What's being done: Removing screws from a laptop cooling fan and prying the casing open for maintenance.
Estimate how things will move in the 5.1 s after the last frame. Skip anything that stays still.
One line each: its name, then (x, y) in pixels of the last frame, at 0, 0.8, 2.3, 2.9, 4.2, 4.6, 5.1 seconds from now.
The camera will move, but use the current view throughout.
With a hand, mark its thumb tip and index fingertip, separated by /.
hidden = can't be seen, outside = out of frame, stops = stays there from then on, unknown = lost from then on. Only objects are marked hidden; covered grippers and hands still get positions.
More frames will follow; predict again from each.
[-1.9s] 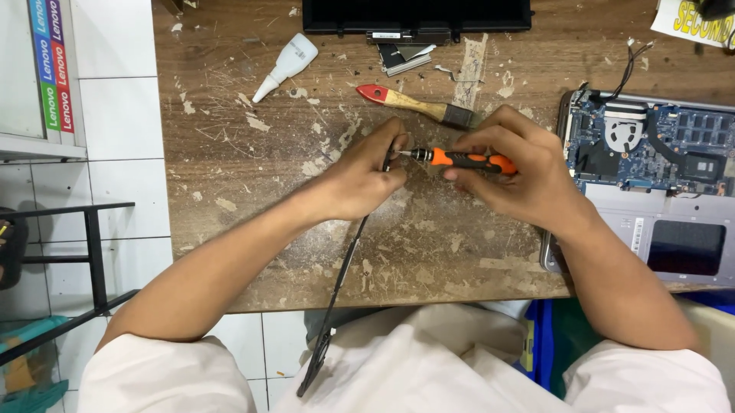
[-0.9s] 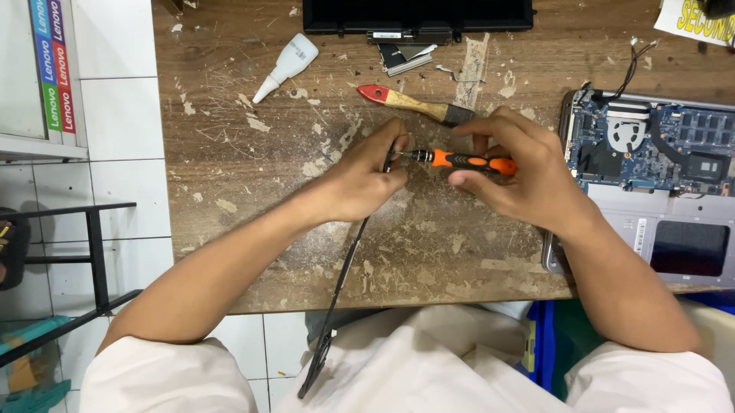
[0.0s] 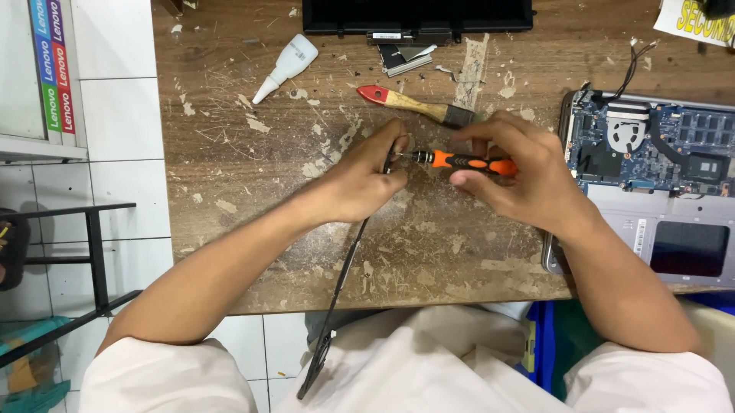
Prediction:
orange and black screwdriver: (462, 162) (464, 160) (457, 161) (462, 161) (470, 139) (467, 146) (471, 195)
black and copper heat pipe assembly: (343, 273) (343, 272) (343, 272) (343, 273) (345, 248) (346, 248) (367, 221)
left hand: (391, 178)/(408, 161) (391, 177)/(407, 160) (390, 176)/(406, 158) (389, 177)/(405, 157) (404, 127)/(394, 135) (406, 131)/(404, 141) (355, 93)/(362, 95)
right hand: (450, 167)/(454, 137) (451, 167)/(464, 144) (460, 160)/(449, 150) (452, 166)/(456, 149) (459, 146)/(471, 135) (456, 151)/(465, 138) (435, 214)/(480, 200)

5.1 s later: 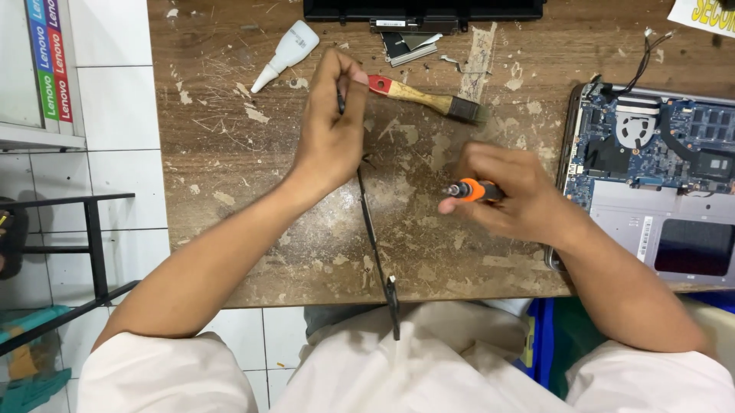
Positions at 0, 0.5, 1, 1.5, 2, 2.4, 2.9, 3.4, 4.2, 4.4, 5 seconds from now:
orange and black screwdriver: (475, 190) (428, 228) (466, 207) (500, 140) (520, 122) (498, 114) (486, 130) (515, 111) (524, 111) (524, 113) (518, 113)
black and copper heat pipe assembly: (367, 216) (378, 201) (397, 178) (433, 142) (459, 139) (459, 125) (452, 141) (474, 124) stops
small laptop cooling fan: hidden hidden hidden (337, 89) (352, 131) (359, 128) (355, 151) (368, 124) (375, 128) stops
left hand: (357, 83)/(364, 86) (326, 69)/(333, 77) (338, 74)/(343, 74) (347, 74)/(351, 82) (363, 89)/(371, 101) (357, 87)/(367, 93) (357, 79)/(359, 67) (409, 149)/(407, 92) (402, 149)/(397, 115) (410, 161)/(399, 122) (401, 146)/(411, 123)
right hand: (438, 209)/(484, 195) (410, 272)/(451, 238) (430, 235)/(476, 230) (483, 182)/(520, 180) (522, 158)/(495, 158) (509, 144)/(514, 145) (504, 155)/(521, 159) (514, 136)/(549, 146) (528, 135)/(554, 144) stops

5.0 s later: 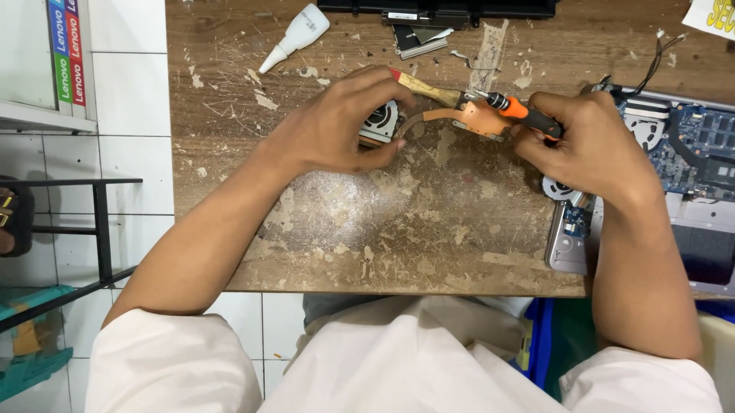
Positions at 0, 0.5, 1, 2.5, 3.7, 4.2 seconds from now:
orange and black screwdriver: (523, 112) (497, 129) (528, 132) (490, 171) (473, 128) (438, 128)
black and copper heat pipe assembly: (480, 119) (450, 154) (450, 172) (442, 190) (440, 167) (437, 169)
small laptop cooling fan: (380, 119) (355, 155) (337, 170) (350, 165) (360, 122) (359, 123)
left hand: (405, 140)/(416, 116) (378, 182)/(385, 121) (359, 197)/(324, 127) (356, 147)/(370, 133) (383, 150)/(377, 78) (373, 150)/(376, 82)
right hand: (527, 135)/(556, 148) (494, 156)/(526, 159) (497, 188)/(520, 173) (488, 204)/(517, 176) (468, 132)/(511, 110) (425, 128)/(454, 116)

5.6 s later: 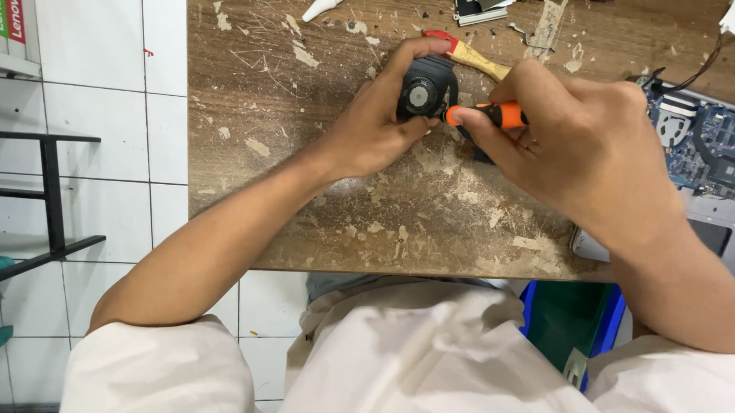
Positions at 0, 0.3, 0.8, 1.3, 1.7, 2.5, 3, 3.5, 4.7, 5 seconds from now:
orange and black screwdriver: (488, 115) (461, 120) (458, 119) (458, 117) (479, 113) (496, 98) (485, 98) (489, 99) (473, 111) (470, 114)
left hand: (421, 126)/(451, 53) (421, 127)/(449, 60) (422, 127)/(448, 57) (426, 126)/(449, 54) (420, 126)/(449, 58) (436, 117)/(449, 56) (448, 109)/(449, 58) (436, 121)/(446, 58) (426, 124)/(449, 60) (428, 132)/(446, 63)
right hand: (462, 124)/(513, 114) (501, 118)/(498, 143) (481, 125)/(494, 134) (518, 109)/(486, 120) (474, 125)/(502, 104) (448, 114)/(532, 94) (444, 118)/(517, 86) (461, 115)/(505, 90) (457, 109)/(505, 75) (476, 131)/(484, 91)

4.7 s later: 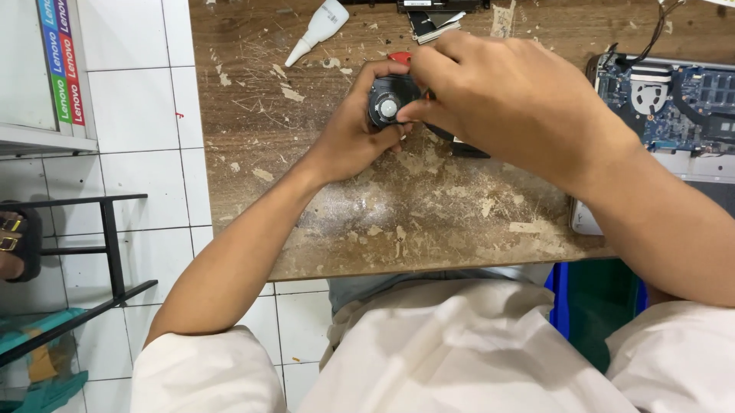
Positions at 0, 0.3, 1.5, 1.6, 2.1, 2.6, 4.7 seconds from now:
orange and black screwdriver: (424, 112) (421, 115) (521, 64) (519, 66) (527, 58) (542, 40) (554, 12)
small laptop cooling fan: (388, 108) (388, 109) (354, 130) (346, 133) (349, 103) (381, 91) (400, 61)
left hand: (399, 132)/(406, 74) (402, 138)/(405, 77) (370, 158)/(370, 91) (361, 156)/(364, 100) (353, 100)/(365, 92) (392, 59)/(407, 63) (407, 39)/(417, 8)
right hand: (410, 113)/(443, 77) (430, 128)/(426, 94) (523, 44)/(547, 30) (520, 47)/(542, 32) (533, 37)/(555, 28) (549, 21)/(574, 20) outside

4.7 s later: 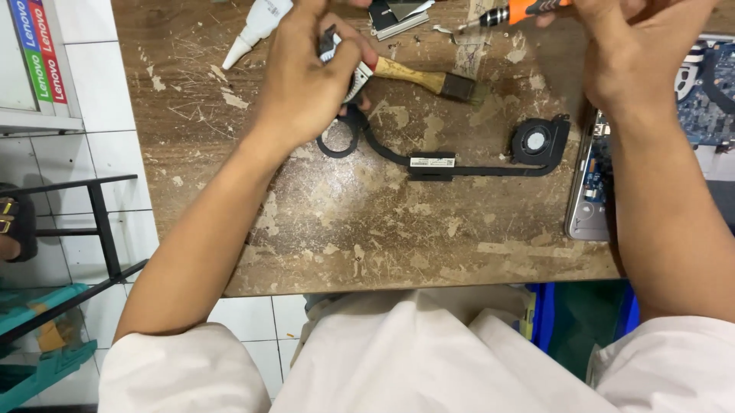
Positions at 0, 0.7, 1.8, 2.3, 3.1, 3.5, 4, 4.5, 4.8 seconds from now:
orange and black screwdriver: (533, 7) (476, 87) (463, 154) (456, 159) (459, 162) (458, 160) (448, 154) (432, 149) (428, 165)
small laptop cooling fan: (348, 67) (393, 115) (387, 131) (386, 134) (386, 138) (387, 136) (366, 125) (323, 60) (322, 77)
left hand: (354, 42)/(365, 3) (387, 126)/(387, 82) (384, 147)/(363, 84) (384, 142)/(368, 93) (357, 150)/(376, 109) (382, 156)/(379, 103) (370, 130)/(368, 110) (311, 62)/(308, 30) (308, 72)/(317, 47)
right hand: outside (452, 39)/(457, 19) (421, 144)/(431, 143) (415, 150)/(430, 149) (418, 150)/(429, 151) (417, 145)/(429, 148) (408, 138)/(418, 145) (406, 180)/(402, 143) (415, 188)/(413, 155)

